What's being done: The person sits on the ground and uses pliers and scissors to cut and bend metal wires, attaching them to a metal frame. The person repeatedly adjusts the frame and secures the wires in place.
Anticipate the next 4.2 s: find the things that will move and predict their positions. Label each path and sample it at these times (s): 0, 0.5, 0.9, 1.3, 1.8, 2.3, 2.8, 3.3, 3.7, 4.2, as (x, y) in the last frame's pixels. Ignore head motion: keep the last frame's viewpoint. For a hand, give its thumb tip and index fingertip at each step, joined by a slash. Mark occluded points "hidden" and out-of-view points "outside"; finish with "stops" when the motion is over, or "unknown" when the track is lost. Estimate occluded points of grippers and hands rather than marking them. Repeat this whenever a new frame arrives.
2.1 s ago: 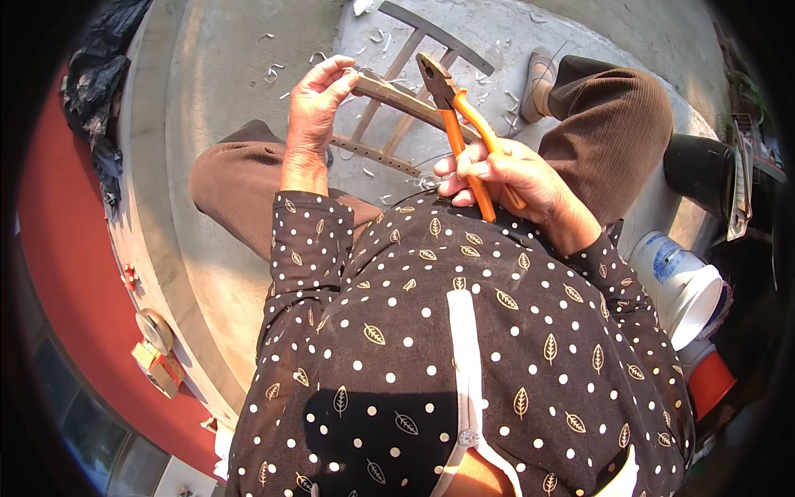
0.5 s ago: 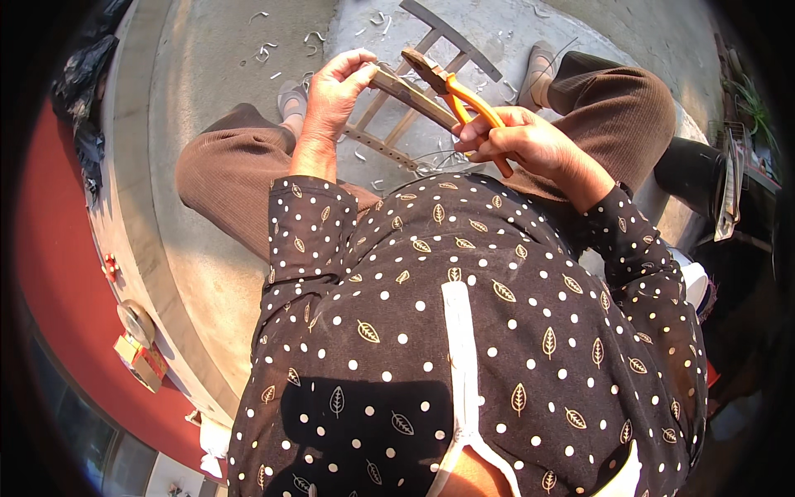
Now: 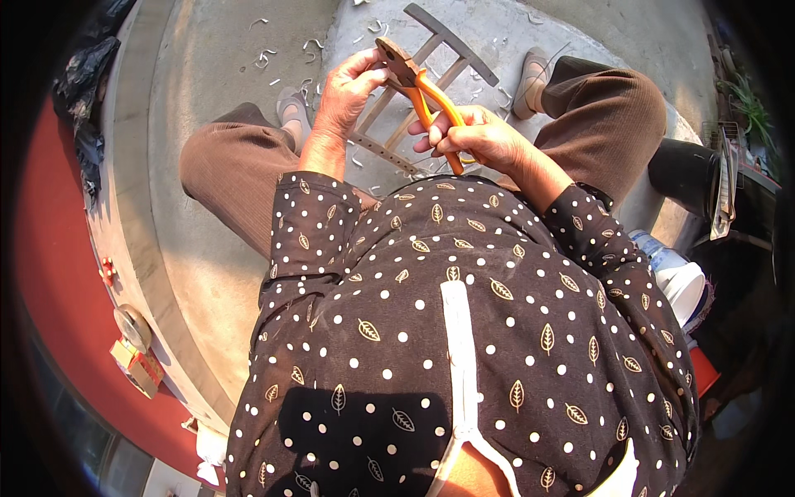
orange-handled pliers: (425, 94) (417, 85) (420, 85) (427, 77) (470, 104) (467, 99) (478, 108) (472, 105) stops
folding stool frame: (407, 94) (412, 87) (411, 87) (411, 89) (419, 95) (423, 99) (428, 100) (424, 98) stops
left hand: (387, 70)/(392, 54) (408, 89)/(397, 52) (407, 86)/(397, 46) (417, 87)/(400, 51) (395, 74)/(388, 52) (405, 82)/(400, 53) stops
right hand: (447, 143)/(433, 138) (424, 138)/(413, 127) (427, 141)/(418, 133) (437, 125)/(429, 117) (500, 148)/(486, 142) (510, 138)/(491, 134) (522, 150)/(502, 145) (512, 147)/(493, 142) stops

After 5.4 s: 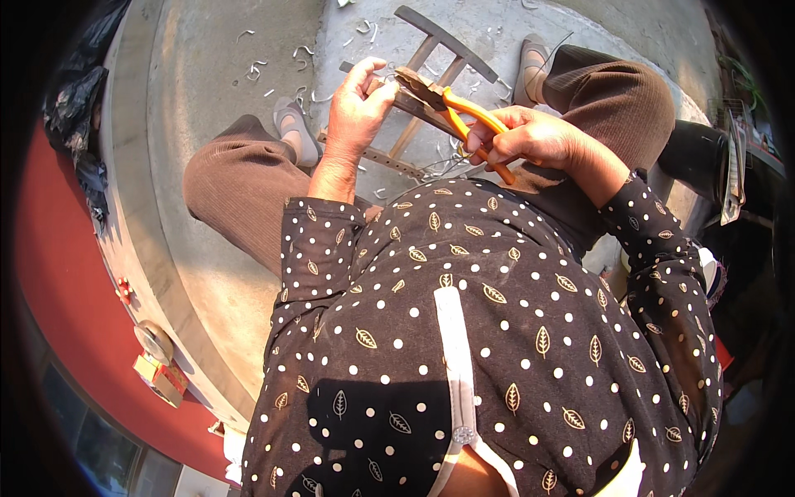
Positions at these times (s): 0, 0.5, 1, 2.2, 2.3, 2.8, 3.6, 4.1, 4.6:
orange-handled pliers: (456, 109) (458, 108) (449, 114) (440, 115) (438, 109) (442, 98) stops
left hand: (393, 87)/(387, 68) (373, 82)/(374, 81) (380, 85)/(380, 80) (391, 92)/(383, 90) (394, 88)/(386, 86) (396, 86)/(387, 86) (400, 83)/(396, 79) (405, 82)/(400, 73) (405, 83)/(398, 70)
right hand: (497, 159)/(475, 151) (492, 158)/(475, 150) (481, 159)/(465, 153) (467, 142)/(455, 143) (469, 141)/(454, 142) (473, 151)/(469, 145) (466, 147)/(459, 141) (466, 149)/(456, 139) (471, 155)/(457, 145)

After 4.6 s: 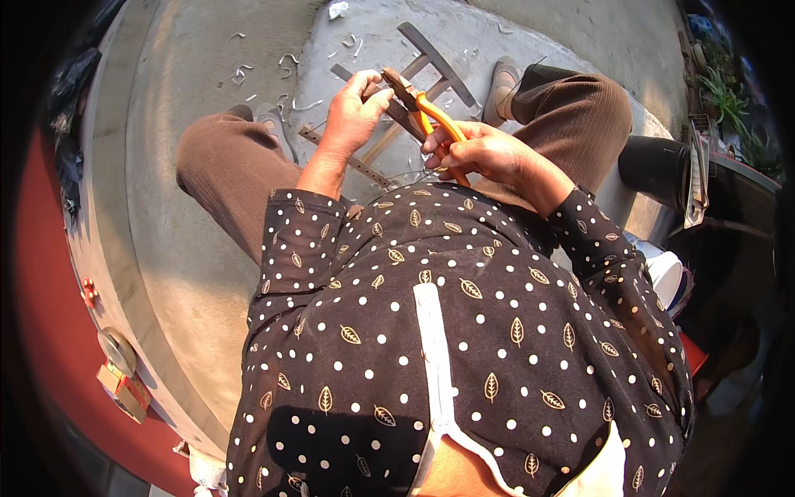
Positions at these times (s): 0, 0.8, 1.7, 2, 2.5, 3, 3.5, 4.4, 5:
orange-handled pliers: (425, 112) (420, 92) (416, 93) (420, 99) (419, 101) (432, 95) (443, 92) (460, 81) (444, 63)
left hand: (390, 94)/(383, 82) (386, 89)/(364, 68) (388, 89)/(372, 70) (383, 90)/(374, 84) (379, 88)/(372, 83) (382, 88)/(376, 84) (381, 86)/(373, 81) (387, 85)/(381, 74) (380, 84)/(376, 74)
right hand: (448, 159)/(434, 151) (453, 124)/(450, 115) (447, 133)/(442, 120) (443, 146)/(438, 145) (436, 150)/(430, 144) (456, 143)/(446, 136) (472, 122)/(471, 103) (491, 121)/(476, 93) (485, 72)/(470, 52)

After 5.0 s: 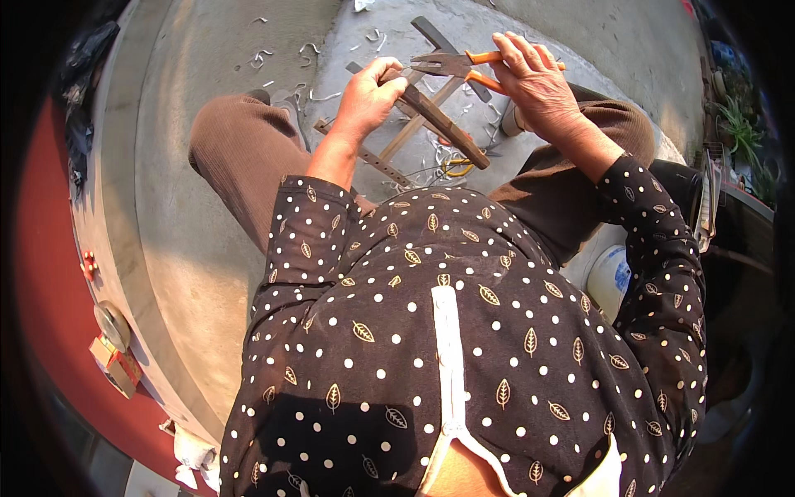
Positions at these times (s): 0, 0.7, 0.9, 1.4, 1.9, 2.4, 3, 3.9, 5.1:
orange-handled pliers: (472, 67) (470, 65) (470, 67) (465, 85) (445, 74) (457, 84) (479, 74) (456, 85) (443, 76)
folding stool frame: (417, 107) (418, 104) (420, 103) (421, 104) (422, 103) (418, 100) (419, 93) (405, 116) (384, 103)
left hand: (405, 82)/(401, 72) (404, 78)/(400, 70) (404, 77)/(402, 67) (401, 77)/(396, 62) (399, 84)/(397, 57) (345, 76)/(326, 52) (373, 105)/(366, 102) (355, 106)/(350, 107) (334, 100)/(328, 101)
right hand: (512, 80)/(499, 59) (507, 80)/(495, 59) (510, 92)/(490, 70) (491, 128)/(476, 114) (452, 120)/(460, 107) (456, 112)/(461, 99) (466, 86)/(471, 89) (444, 96)/(448, 104) (430, 90)/(434, 96)

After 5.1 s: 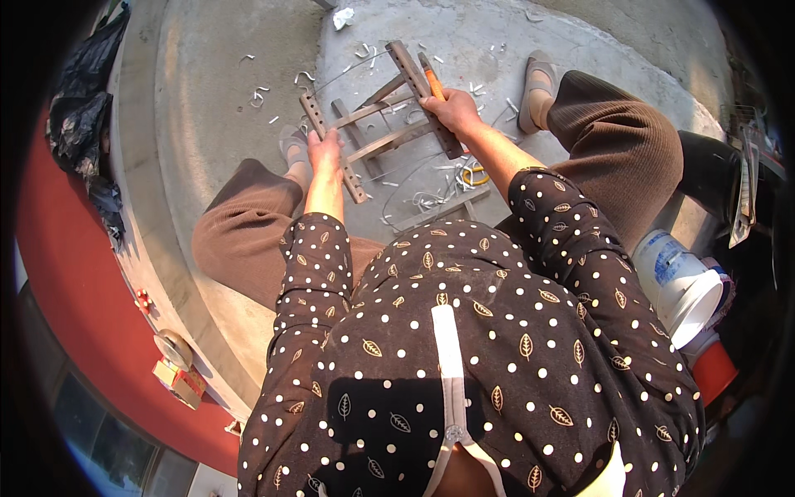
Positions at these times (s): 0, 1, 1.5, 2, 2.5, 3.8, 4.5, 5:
orange-handled pliers: (434, 82) (402, 89) (407, 88) (398, 82) (386, 85) (391, 90) (373, 101) (398, 74)
folding stool frame: (380, 123) (368, 125) (372, 122) (372, 125) (366, 131) (364, 132) (357, 137) (362, 129)
left hand: (332, 129)/(328, 129) (355, 60)/(329, 55) (367, 57)/(362, 60) (360, 61)/(355, 61) (348, 65)/(345, 63) (338, 69)/(331, 65) (332, 71)/(324, 70) (337, 63)/(329, 63)
right hand: (422, 101)/(429, 105) (394, 117)/(404, 112) (399, 117)/(404, 112) (411, 112)/(415, 90) (401, 120)/(395, 89) (407, 119)/(388, 90) (392, 129)/(379, 113) (410, 103)/(399, 89)

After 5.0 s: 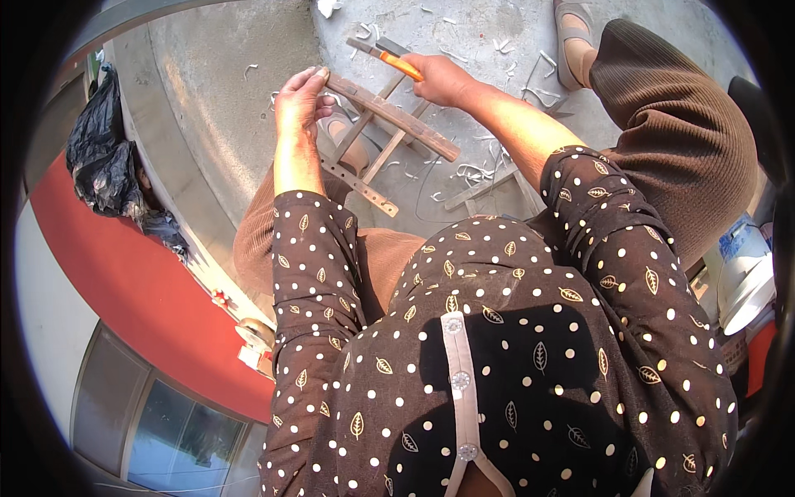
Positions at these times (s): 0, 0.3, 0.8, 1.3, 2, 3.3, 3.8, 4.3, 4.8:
orange-handled pliers: (394, 61) (391, 69) (491, 44) (488, 63) stops
folding stool frame: (375, 128) (378, 131) (382, 117) (381, 121) (389, 125) (387, 117) (387, 111) (395, 112) (399, 107)
left hand: (324, 71)/(319, 70) (326, 75)/(321, 75) (338, 47)/(342, 50) (342, 47)/(353, 49) (364, 42)/(371, 46) (359, 126)/(329, 138) (328, 110)/(295, 122) (337, 45)/(380, 50) (349, 37)/(373, 42)
right hand: (419, 87)/(403, 73) (421, 88)/(407, 78) (489, 68)/(506, 49) (387, 54)/(413, 28) (397, 86)/(415, 68) (399, 77)/(417, 57) (363, 26)/(399, 26) (361, 30)/(382, 35) (365, 28)/(380, 34)

